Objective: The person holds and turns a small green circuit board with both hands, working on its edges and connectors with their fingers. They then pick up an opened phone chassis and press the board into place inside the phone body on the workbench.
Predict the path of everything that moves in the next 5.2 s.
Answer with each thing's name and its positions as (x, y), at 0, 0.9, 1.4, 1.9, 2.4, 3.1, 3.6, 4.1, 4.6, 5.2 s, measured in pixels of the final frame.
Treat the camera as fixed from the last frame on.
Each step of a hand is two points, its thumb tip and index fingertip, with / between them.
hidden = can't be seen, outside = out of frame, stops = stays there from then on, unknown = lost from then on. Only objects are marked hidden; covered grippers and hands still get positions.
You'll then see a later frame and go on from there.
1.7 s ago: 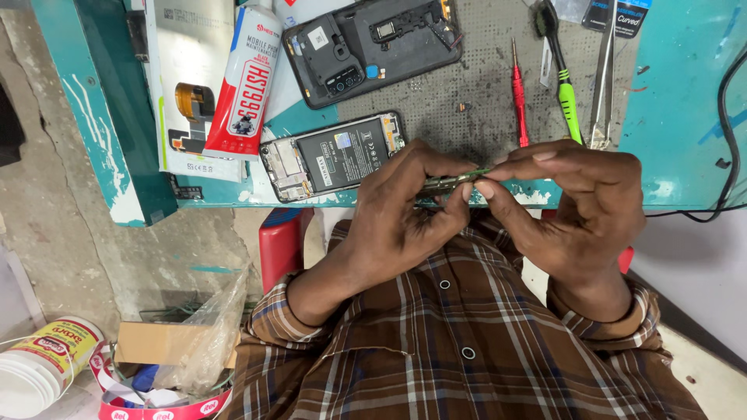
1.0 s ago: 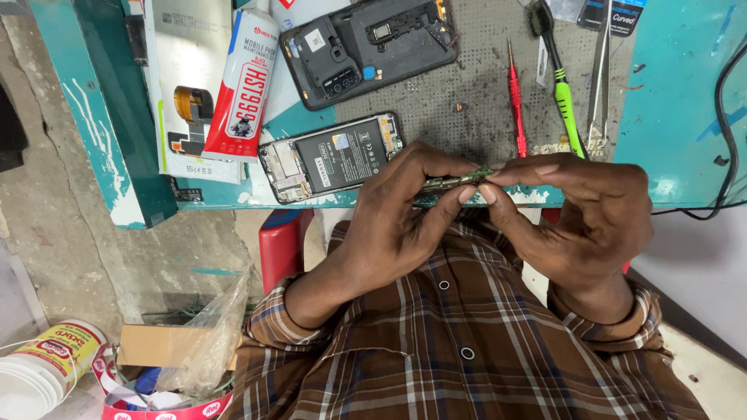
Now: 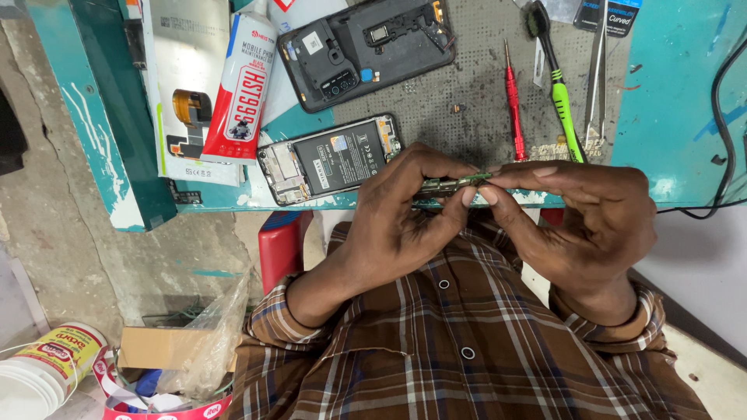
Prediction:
small green circuit board: (453, 184) (462, 179) (467, 188) (473, 193) (455, 178) (437, 159) (437, 159) (446, 180) (444, 185) (437, 181)
tiny black camera module with orange flex: hidden hidden hidden hidden hidden (508, 151) (474, 130) (477, 120) stops
left hand: (468, 195)/(463, 171) (472, 191)/(471, 171) (474, 199)/(479, 176) (481, 202)/(477, 184) (460, 188)/(459, 172) (446, 164)/(438, 148) (445, 169)/(438, 145) (460, 186)/(459, 162) (454, 191)/(458, 165) (447, 185)/(455, 155)
right hand: (497, 188)/(553, 162) (495, 186)/(510, 176) (502, 192)/(532, 178) (503, 190)/(541, 182) (489, 177)/(522, 167) (512, 156)/(525, 152) (479, 132)/(480, 121) (474, 178)/(489, 164) (474, 182)/(486, 175) (470, 178)/(483, 167)

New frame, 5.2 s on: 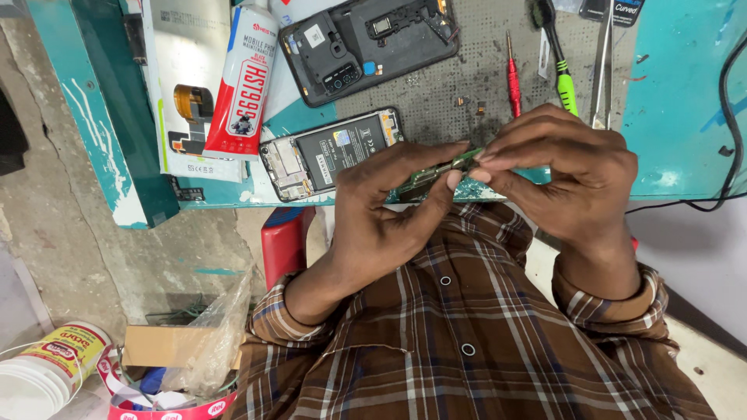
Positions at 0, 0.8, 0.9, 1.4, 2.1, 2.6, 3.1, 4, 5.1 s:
small green circuit board: (439, 174) (449, 180) (449, 180) (465, 174) (468, 177) (468, 176) (455, 164) (434, 144) (453, 182)
left hand: (450, 179)/(458, 146) (460, 186)/(472, 162) (460, 187)/(472, 163) (459, 187)/(468, 164) (461, 187)/(470, 166) (456, 189)/(468, 169) (451, 192)/(472, 175) (437, 161)/(433, 119) (465, 198)/(464, 162)
right hand: (474, 171)/(488, 159) (478, 174)/(495, 163) (478, 172)/(495, 161) (478, 183)/(496, 167) (475, 180)/(496, 169) (478, 168)/(495, 159) (484, 173)/(518, 149) (501, 151)/(510, 144) (497, 184)/(529, 154)

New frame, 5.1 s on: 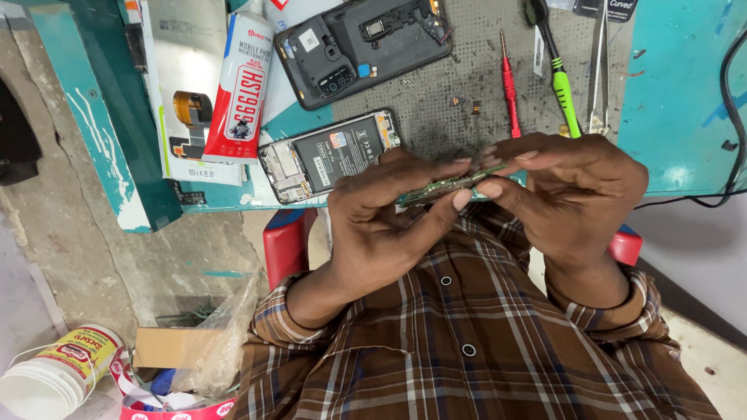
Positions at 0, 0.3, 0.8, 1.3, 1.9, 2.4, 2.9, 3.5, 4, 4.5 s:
small green circuit board: (449, 183) (447, 201) (434, 152) (379, 129) (396, 138) (404, 149) (404, 155) (406, 158) (404, 157) (401, 166)
tiny black camera module with orange flex: (476, 107) (476, 107) (476, 107) (466, 103) (474, 115) (434, 143) (438, 140) (431, 135) (428, 133) (428, 129)
left hand: (461, 199)/(460, 163) (459, 208)/(465, 179) (446, 165)/(439, 142) (396, 136)/(375, 104) (408, 147)/(395, 119) (413, 156)/(407, 132) (418, 161)/(415, 137) (417, 159)/(410, 146) (417, 158)/(411, 143) (416, 162)/(412, 149)
right hand: (494, 185)/(525, 155) (495, 186)/(526, 157) (488, 157)/(505, 121) (475, 110)/(479, 103) (479, 123)/(488, 110) (429, 158)/(446, 143) (431, 155)/(455, 144) (427, 144)/(449, 134) (427, 147)/(452, 135) (430, 134)/(447, 129)

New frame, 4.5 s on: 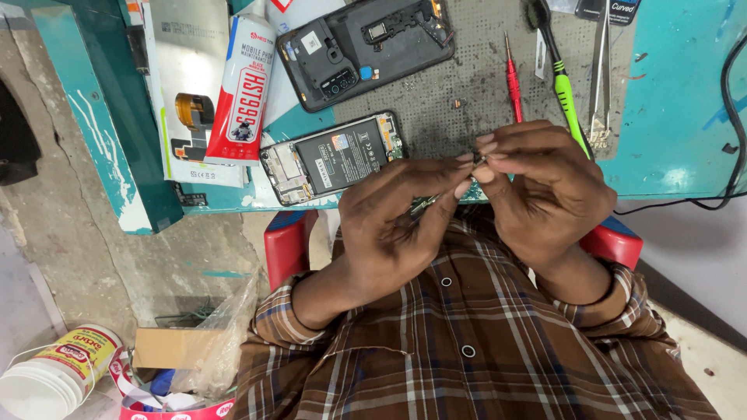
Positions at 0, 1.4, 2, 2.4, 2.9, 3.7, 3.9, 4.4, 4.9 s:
small green circuit board: (444, 192) (463, 182) (471, 170) (476, 183) (473, 186) (478, 152) stops
tiny black camera module with orange flex: (479, 159) (444, 163) hidden hidden hidden (444, 153) stops
left hand: (460, 190)/(459, 177) (445, 176)/(430, 179) (440, 164)/(440, 166) (444, 182)/(437, 186) (446, 180)/(433, 190) (422, 152)/(442, 139) (422, 157)/(442, 153) (427, 168)/(439, 152) (428, 168)/(432, 133)
right hand: (473, 160)/(493, 156) (479, 182)/(493, 115) (484, 178)/(486, 143) (486, 189)/(487, 152) (482, 197)/(485, 158) (481, 168)/(490, 170) (479, 173)/(486, 177) (483, 170)/(492, 176) (485, 171)/(493, 180)

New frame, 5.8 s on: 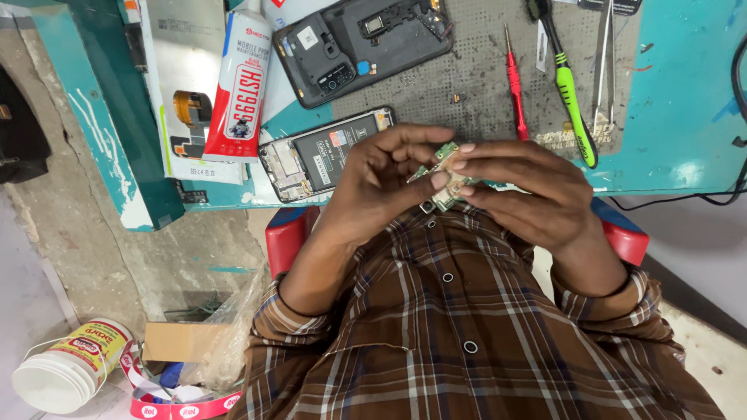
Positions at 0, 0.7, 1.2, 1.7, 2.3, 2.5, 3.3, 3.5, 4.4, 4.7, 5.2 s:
small green circuit board: (446, 177) (411, 140) (427, 149) (431, 152) (427, 147) (446, 164) (458, 179) (462, 176) (453, 164) (454, 142) (442, 148)
tiny camera module with copper connector: (455, 98) (463, 87) (476, 137) (479, 137) (488, 93) stops
left hand: (442, 178)/(445, 130) (409, 144)/(388, 145) (429, 155)/(395, 152) (433, 153)/(400, 156) (439, 158)/(412, 136) (443, 192)/(437, 182) (454, 215)/(454, 198) (455, 213)/(455, 196) (436, 187)/(447, 176) (413, 153)/(420, 92) (449, 159)/(447, 138)
right hand: (463, 204)/(466, 192) (470, 97)/(476, 92) (483, 144)/(498, 131) (484, 148)/(498, 134) (502, 125)/(503, 95) (507, 147)/(498, 118) (486, 193)/(498, 167) (491, 182)/(512, 148) (484, 153)/(481, 128) (485, 132)/(494, 112) (473, 137)/(483, 125)

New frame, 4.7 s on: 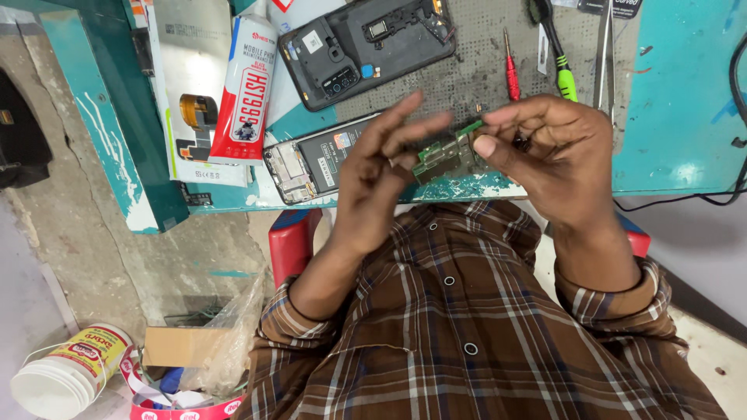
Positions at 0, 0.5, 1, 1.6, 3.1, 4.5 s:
small green circuit board: (451, 152) (439, 157) (437, 158) (434, 163) (443, 170) (444, 155)
left hand: (412, 162)/(418, 105) (446, 167)/(444, 147) (447, 166)/(447, 146) (445, 171)/(443, 150) (458, 170)/(460, 154) (454, 162)/(453, 146)
right hand: (480, 142)/(488, 123) (468, 147)/(477, 136) (464, 152)/(479, 138) (466, 165)/(469, 148) (479, 167)/(478, 152) (486, 149)/(503, 137)

